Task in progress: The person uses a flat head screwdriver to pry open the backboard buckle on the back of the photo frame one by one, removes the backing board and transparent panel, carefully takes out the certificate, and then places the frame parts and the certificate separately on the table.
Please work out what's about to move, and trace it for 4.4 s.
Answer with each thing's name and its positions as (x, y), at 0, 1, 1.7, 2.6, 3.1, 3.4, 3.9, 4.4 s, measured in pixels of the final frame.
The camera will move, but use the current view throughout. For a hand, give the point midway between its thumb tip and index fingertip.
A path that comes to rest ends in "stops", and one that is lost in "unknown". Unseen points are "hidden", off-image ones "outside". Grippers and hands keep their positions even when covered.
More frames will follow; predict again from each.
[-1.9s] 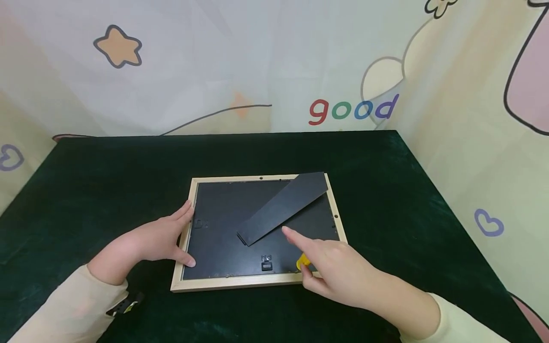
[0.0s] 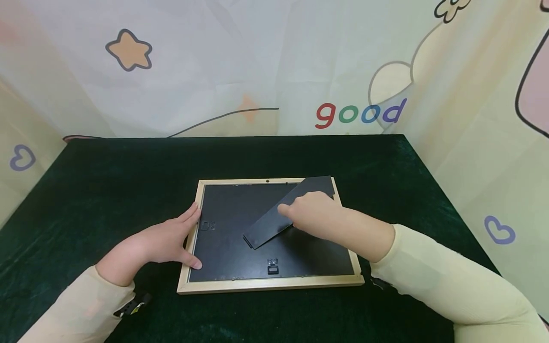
yellow-handled screwdriver: hidden (300, 207) (339, 205) (344, 205) (346, 205) (349, 209) (344, 214) (358, 209)
right hand: (294, 217) (300, 211) (326, 199) (308, 214) (334, 194) (338, 197) (339, 194) (353, 179)

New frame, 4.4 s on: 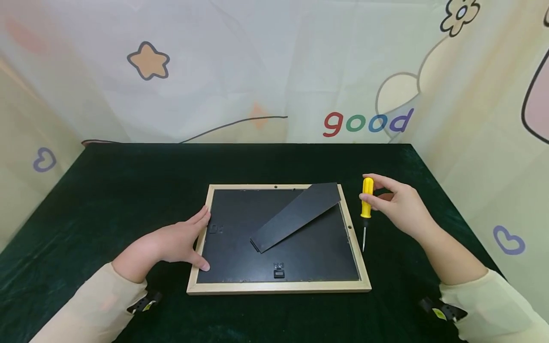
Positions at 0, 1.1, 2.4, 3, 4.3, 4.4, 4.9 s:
yellow-handled screwdriver: (365, 212) (382, 255) (390, 271) stops
right hand: (360, 186) (366, 228) (339, 187) (319, 199) (322, 201) (324, 199) (327, 199)

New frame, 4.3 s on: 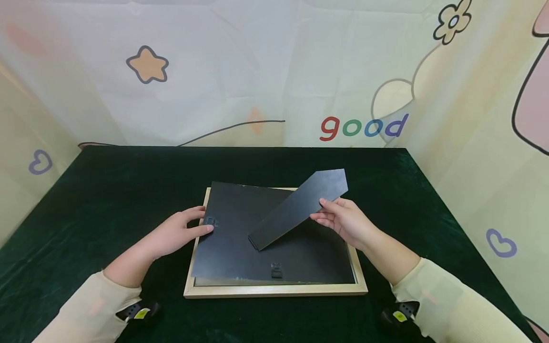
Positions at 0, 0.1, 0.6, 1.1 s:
right hand: (319, 204) (320, 202) (323, 202) (327, 194)

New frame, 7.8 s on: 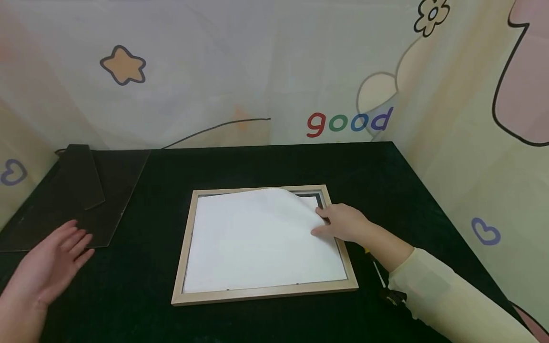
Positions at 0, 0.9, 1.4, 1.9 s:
red-bordered paper certificate: (262, 239) (265, 237) (271, 230) (291, 212)
left hand: (94, 220) (194, 275) stops
right hand: (314, 218) (323, 220) (331, 219) (351, 209)

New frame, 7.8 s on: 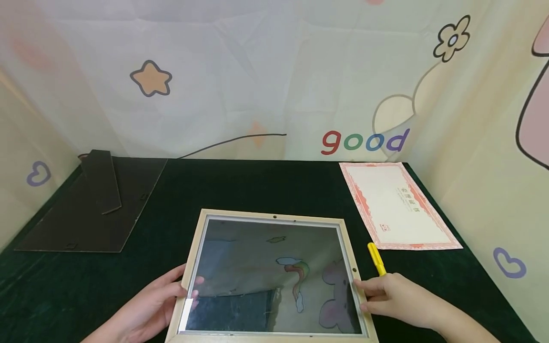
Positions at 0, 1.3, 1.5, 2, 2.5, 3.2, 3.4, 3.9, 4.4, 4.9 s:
transparent panel: (273, 276) (273, 277) (273, 277) (273, 272) (271, 263) (265, 233) (264, 219) (270, 196) (270, 191) (269, 188)
left hand: (203, 269) (209, 270) (210, 273) (207, 268) (205, 267) (200, 242) (203, 231) (213, 206) (222, 194) (225, 190)
right hand: (351, 290) (350, 291) (350, 291) (350, 292) (350, 291) (350, 293) (349, 293) (349, 288) (345, 274) (344, 273)

